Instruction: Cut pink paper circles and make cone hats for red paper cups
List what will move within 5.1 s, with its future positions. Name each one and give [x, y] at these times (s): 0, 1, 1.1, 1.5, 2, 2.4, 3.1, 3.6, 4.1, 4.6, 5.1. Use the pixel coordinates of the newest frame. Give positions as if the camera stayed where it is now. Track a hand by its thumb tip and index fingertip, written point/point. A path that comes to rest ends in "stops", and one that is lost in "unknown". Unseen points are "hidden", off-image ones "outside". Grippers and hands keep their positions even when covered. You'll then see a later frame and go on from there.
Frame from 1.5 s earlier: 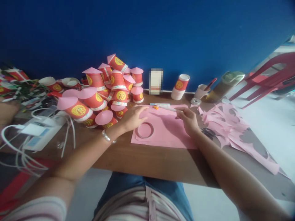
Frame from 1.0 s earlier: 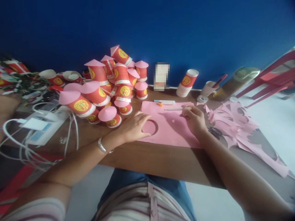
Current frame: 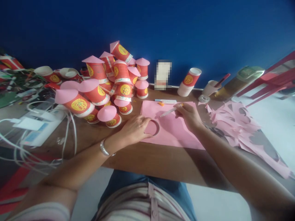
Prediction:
white marker pen: [171, 111] [154, 108] [153, 108] [152, 109] [158, 112] [166, 120] [163, 143] [157, 146] [152, 146] [148, 146] [147, 147]
right hand: [175, 104]/[175, 109] [152, 102]/[157, 107] [150, 102]/[155, 107] [148, 104]/[153, 108] [158, 104]/[162, 110] [170, 117]/[169, 121] [165, 150]/[163, 149] [158, 157]/[156, 155] [153, 158]/[150, 156] [149, 157]/[147, 157] [148, 156]/[146, 156]

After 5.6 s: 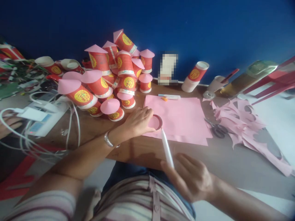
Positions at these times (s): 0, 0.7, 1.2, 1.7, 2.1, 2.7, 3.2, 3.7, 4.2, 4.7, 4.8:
white marker pen: [168, 151] [157, 109] [156, 109] [150, 106] [144, 103] [141, 108] [141, 108] [140, 110] [136, 118] [139, 134] [140, 137]
left hand: [154, 128]/[150, 119] [154, 128]/[151, 117] [152, 129]/[151, 118] [156, 111]/[160, 113] [146, 104]/[148, 104] [145, 109]/[143, 109] [145, 110]/[143, 110] [144, 112]/[142, 111] [140, 119]/[139, 119] [138, 133]/[142, 132] [138, 135]/[143, 134]
right hand: [168, 165]/[160, 158] [156, 128]/[152, 115] [154, 129]/[151, 116] [156, 129]/[151, 116] [155, 129]/[150, 114] [155, 128]/[151, 117] stops

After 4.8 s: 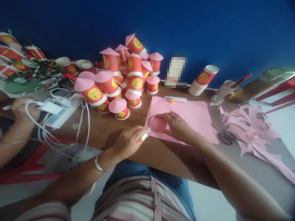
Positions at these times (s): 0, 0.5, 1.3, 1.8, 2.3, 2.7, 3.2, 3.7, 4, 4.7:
thin tape roll ring: [158, 123] [158, 123] [159, 123] [160, 123] [159, 123] [147, 118] [149, 119] [161, 111] [159, 106] hidden
white marker pen: [145, 136] [147, 139] [137, 126] [150, 125] [188, 115] [191, 111] [192, 106] [197, 107] [194, 100] [187, 98]
left hand: [143, 134]/[148, 133] [146, 137]/[149, 137] [138, 127]/[141, 125] [153, 126]/[155, 125] [160, 132]/[160, 113] [150, 128]/[147, 109] [150, 127]/[148, 108] [163, 117]/[163, 102] [161, 112]/[160, 98] [167, 100]/[170, 97]
right hand: [160, 130]/[157, 117] [160, 130]/[157, 118] [160, 132]/[155, 116] [162, 124]/[158, 117] [176, 111]/[174, 111] [179, 108]/[181, 111] [187, 103]/[185, 100] [189, 103]/[189, 104] [186, 104]/[185, 102] [188, 105]/[185, 107]

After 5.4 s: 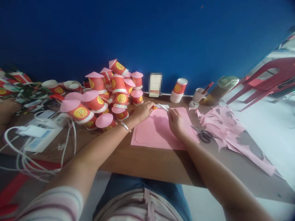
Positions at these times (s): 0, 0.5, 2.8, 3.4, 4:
white marker pen: [165, 109] [160, 112] [162, 110] stops
left hand: [153, 108]/[154, 109] [150, 109]/[151, 110] [144, 118]/[145, 115] [143, 118]/[142, 115] [139, 117]/[140, 113]
right hand: [169, 113]/[165, 112] [165, 116]/[162, 117] unknown

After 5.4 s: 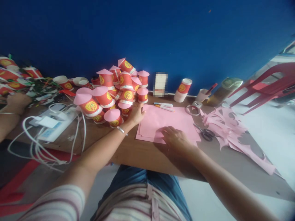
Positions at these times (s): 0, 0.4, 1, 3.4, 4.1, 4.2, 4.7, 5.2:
white marker pen: [165, 109] [165, 109] [165, 109] [168, 125] [179, 110] [177, 113] hidden hidden
orange pen cap: [158, 106] [158, 106] [158, 106] [160, 124] [173, 105] [171, 108] hidden hidden
pink paper sheet: [167, 124] [167, 124] [167, 124] [166, 120] [146, 121] [147, 123] [153, 117] [165, 117]
left hand: [144, 111]/[145, 106] [144, 111]/[145, 105] [143, 108]/[145, 106] [148, 118]/[143, 121] [130, 123]/[125, 128] [130, 125]/[127, 131] [129, 121]/[133, 123] [147, 122]/[149, 124]
right hand: [168, 141]/[162, 135] [165, 141]/[160, 134] [166, 138]/[161, 135] [172, 131]/[164, 125] [184, 116]/[182, 114] [184, 116]/[181, 116] [202, 132]/[200, 132] [206, 136]/[200, 133]

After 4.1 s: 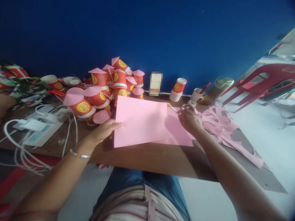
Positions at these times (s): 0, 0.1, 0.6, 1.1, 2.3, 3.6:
white marker pen: [175, 110] [173, 112] hidden hidden [163, 107] [163, 107]
pink paper sheet: [142, 122] [143, 124] [150, 118] [161, 117] [166, 125] [163, 126]
black-handled scissors: [197, 130] [197, 130] [196, 130] [197, 132] [200, 127] [183, 131]
left hand: [125, 124]/[120, 130] [125, 126]/[122, 133] [124, 121]/[129, 124] [143, 123]/[145, 125] [135, 121]/[135, 115] [131, 142]/[139, 142]
right hand: [180, 115]/[178, 114] [179, 116]/[177, 116] [197, 131]/[196, 130] [202, 135]/[196, 132] [199, 134]/[198, 125] [185, 139]/[182, 130]

